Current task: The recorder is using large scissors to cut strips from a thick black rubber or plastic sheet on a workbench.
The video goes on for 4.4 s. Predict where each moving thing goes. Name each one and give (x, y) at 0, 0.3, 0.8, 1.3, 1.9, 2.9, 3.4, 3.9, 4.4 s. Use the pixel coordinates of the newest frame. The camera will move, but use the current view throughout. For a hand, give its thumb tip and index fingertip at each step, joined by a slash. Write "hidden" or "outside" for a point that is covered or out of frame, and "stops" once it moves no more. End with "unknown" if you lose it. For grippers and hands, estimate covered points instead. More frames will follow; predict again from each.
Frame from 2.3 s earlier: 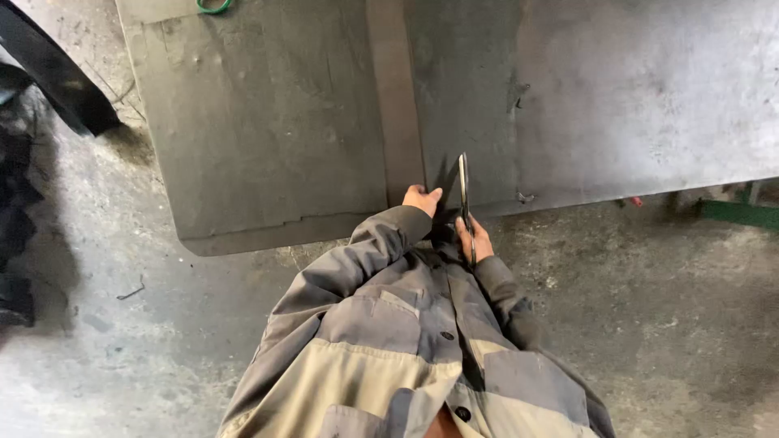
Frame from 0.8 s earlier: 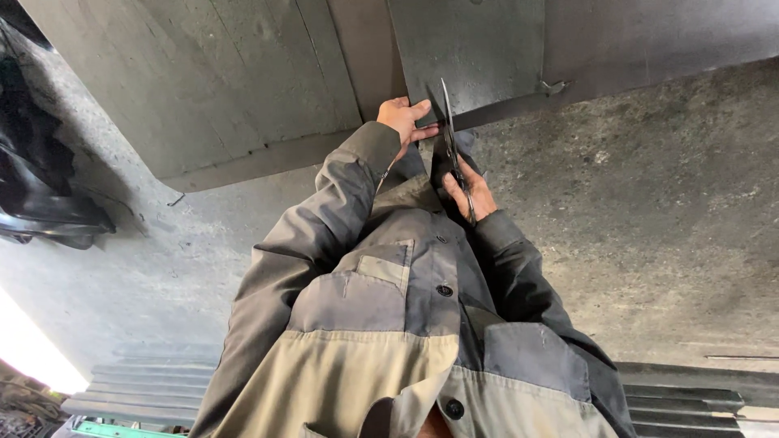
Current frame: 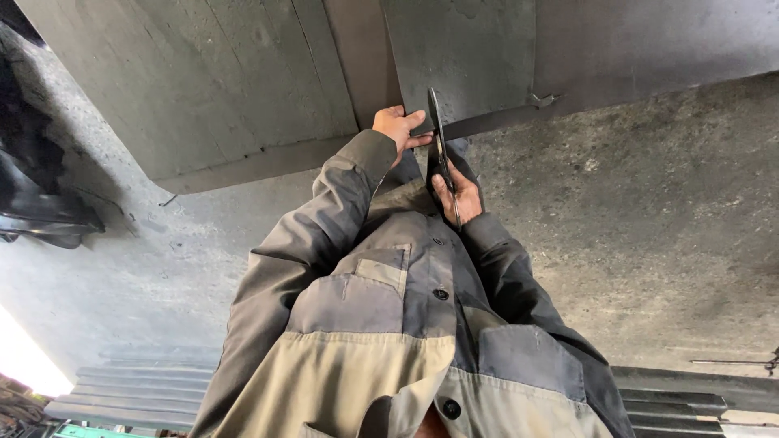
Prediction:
large metal scissors: (442, 153) (441, 152) (440, 135) (440, 139) (439, 120) (439, 102) (427, 112) (433, 115) (431, 96)
left hand: (421, 112)/(421, 112) (421, 111)/(424, 111) (420, 115)/(424, 117) (420, 119)/(425, 120) (418, 106)/(424, 110) (423, 106)/(429, 111) (410, 122)/(414, 129) (408, 81)/(409, 83) (411, 96)/(417, 100)
right hand: (435, 178)/(442, 157) (434, 177)/(443, 160) (432, 161)/(447, 126) (433, 164)/(441, 133) (432, 149)/(443, 110) (437, 146)/(445, 112) (423, 151)/(435, 114) (421, 158)/(439, 117) (417, 131)/(433, 90)

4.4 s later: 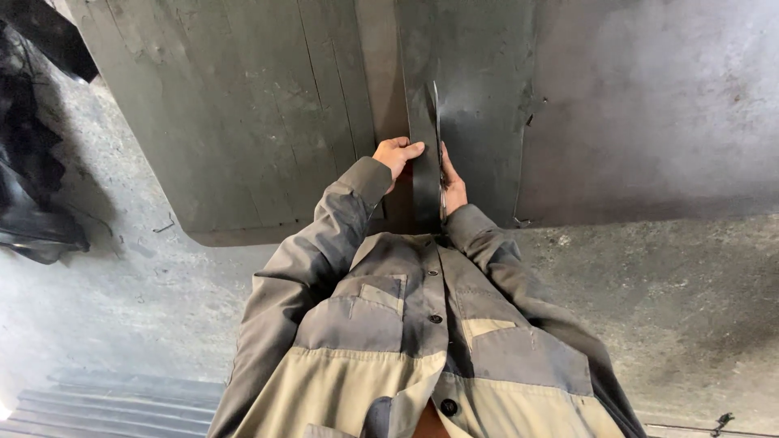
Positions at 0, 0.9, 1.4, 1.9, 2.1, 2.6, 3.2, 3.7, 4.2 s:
large metal scissors: (439, 146) (440, 130) (438, 131) (437, 131) (435, 134) (438, 110) (431, 111) (436, 77) (430, 75)
black rubber sheet: (475, 109) (479, 102) (481, 104) (480, 104) (478, 104) (481, 95) (481, 99) (487, 93) (488, 95)
left hand: (421, 144)/(425, 147) (420, 111)/(419, 113) (417, 110)/(418, 113) (420, 93)/(424, 93) (419, 93)/(424, 93) (420, 96)/(424, 101) (410, 57)/(409, 63) (409, 57)/(418, 67) (406, 54)/(416, 61)
right hand: (424, 175)/(441, 141) (425, 158)/(443, 123) (423, 164)/(440, 129) (423, 159)/(436, 126) (428, 164)/(440, 131) (421, 141)/(436, 102) (424, 134)/(436, 103) (426, 99)/(438, 64) (420, 95)/(432, 61)

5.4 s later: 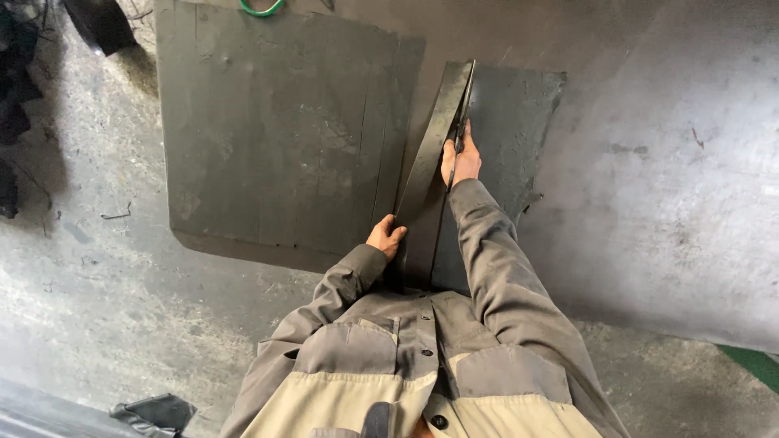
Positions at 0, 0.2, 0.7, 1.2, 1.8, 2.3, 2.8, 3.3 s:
large metal scissors: (463, 119) (466, 114) (455, 193) (455, 195) (517, 291) (518, 291) (493, 303) (495, 265)
black rubber sheet: (502, 164) (502, 164) (502, 164) (502, 164) (502, 193) (494, 187) (499, 178) (496, 193)
black rubber strip: (428, 164) (423, 173) (427, 173) (428, 180) (436, 182) stops
left hand: (405, 227)/(400, 217) (401, 239)/(391, 226) (417, 247)/(398, 228) (415, 271)/(413, 247) (465, 289)/(445, 277) (469, 274)/(459, 265) (484, 214)/(483, 208) (488, 220)/(486, 220)
right hand: (450, 141)/(468, 119) (453, 130)/(473, 113) (445, 206)/(462, 191) (445, 207)/(460, 191) (499, 301)/(516, 294) (504, 298)/(502, 290) (484, 318)/(489, 302) (488, 282)/(488, 264)

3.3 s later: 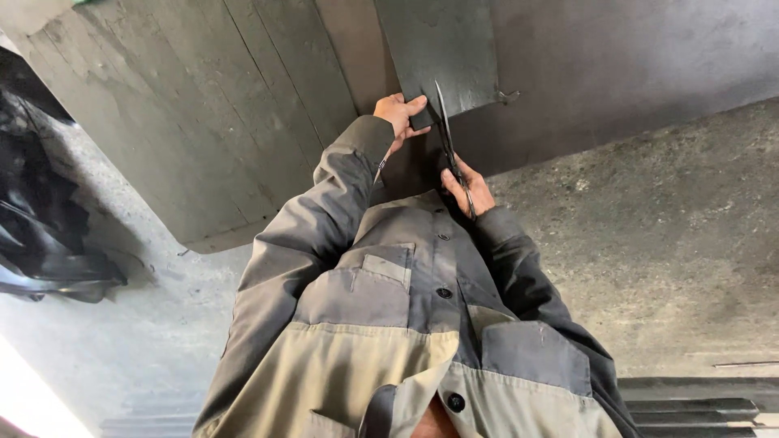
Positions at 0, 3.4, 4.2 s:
large metal scissors: (450, 148) (448, 216) (436, 135)
right hand: (443, 173)/(447, 151) (450, 249)/(457, 226) (429, 160)/(440, 126)

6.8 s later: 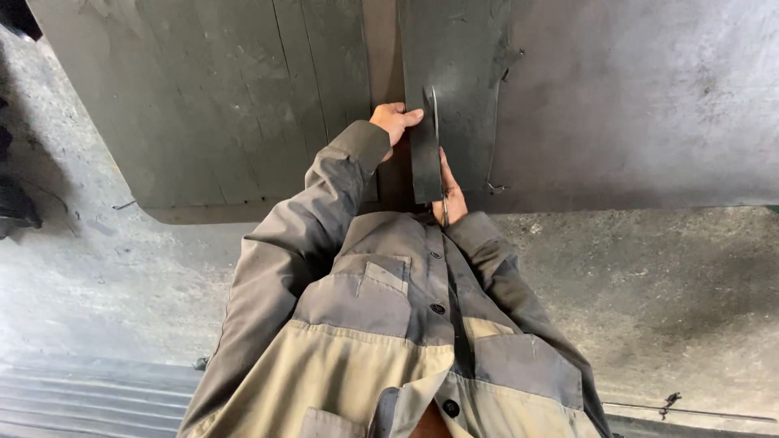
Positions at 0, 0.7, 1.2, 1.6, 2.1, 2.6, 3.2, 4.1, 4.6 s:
large metal scissors: (438, 152) (435, 139) (438, 144) (439, 129) (442, 128) (447, 146) (445, 128) (438, 111) (437, 81)
black rubber sheet: (463, 91) (465, 90) (466, 91) (469, 92) (473, 88) (479, 89) (474, 88) (471, 85) (471, 79)
black rubber strip: hidden hidden hidden hidden hidden (427, 138) (424, 122) (420, 110) (420, 98)
left hand: (420, 112)/(421, 113) (423, 121)/(426, 124) (420, 98)/(421, 103) (424, 107)/(427, 107) (428, 119)/(430, 116) (423, 190)/(415, 173) (427, 78)/(425, 77) (415, 41)/(415, 47) (417, 47)/(420, 53)
right hand: (427, 180)/(442, 146) (420, 166)/(439, 133) (424, 179)/(438, 151) (424, 157)/(440, 121) (423, 167)/(443, 132) (437, 166)/(452, 140) (439, 153)/(449, 126) (426, 137)/(444, 106) (429, 105)/(438, 77)

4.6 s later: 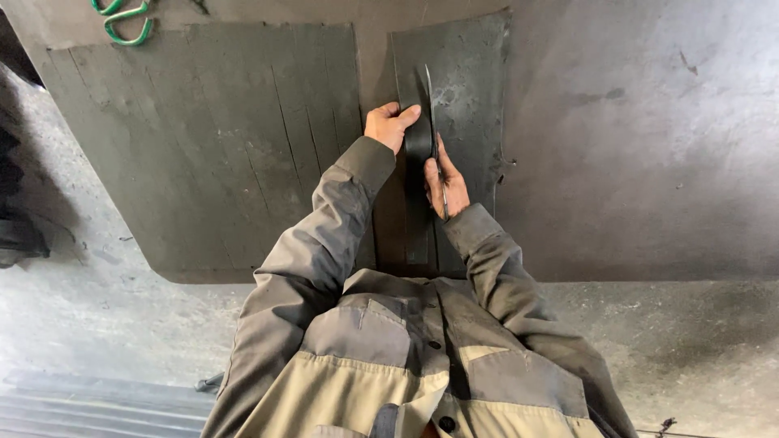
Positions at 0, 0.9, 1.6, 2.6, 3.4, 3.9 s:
large metal scissors: (435, 140) (431, 141) (427, 105) (431, 160) (484, 177) (490, 233)
black rubber strip: (416, 146) (414, 145) (405, 143) (393, 155) (388, 180) (370, 170)
left hand: (416, 107)/(418, 111) (413, 97)/(415, 99) (411, 77)/(410, 85) (435, 256)/(438, 237) (426, 265)/(425, 240) (450, 231)/(436, 226)
right hand: (428, 163)/(435, 134) (418, 162)/(436, 134) (419, 127)/(427, 101) (423, 181)/(439, 161) (466, 201)/(483, 182) (477, 248)/(488, 233)

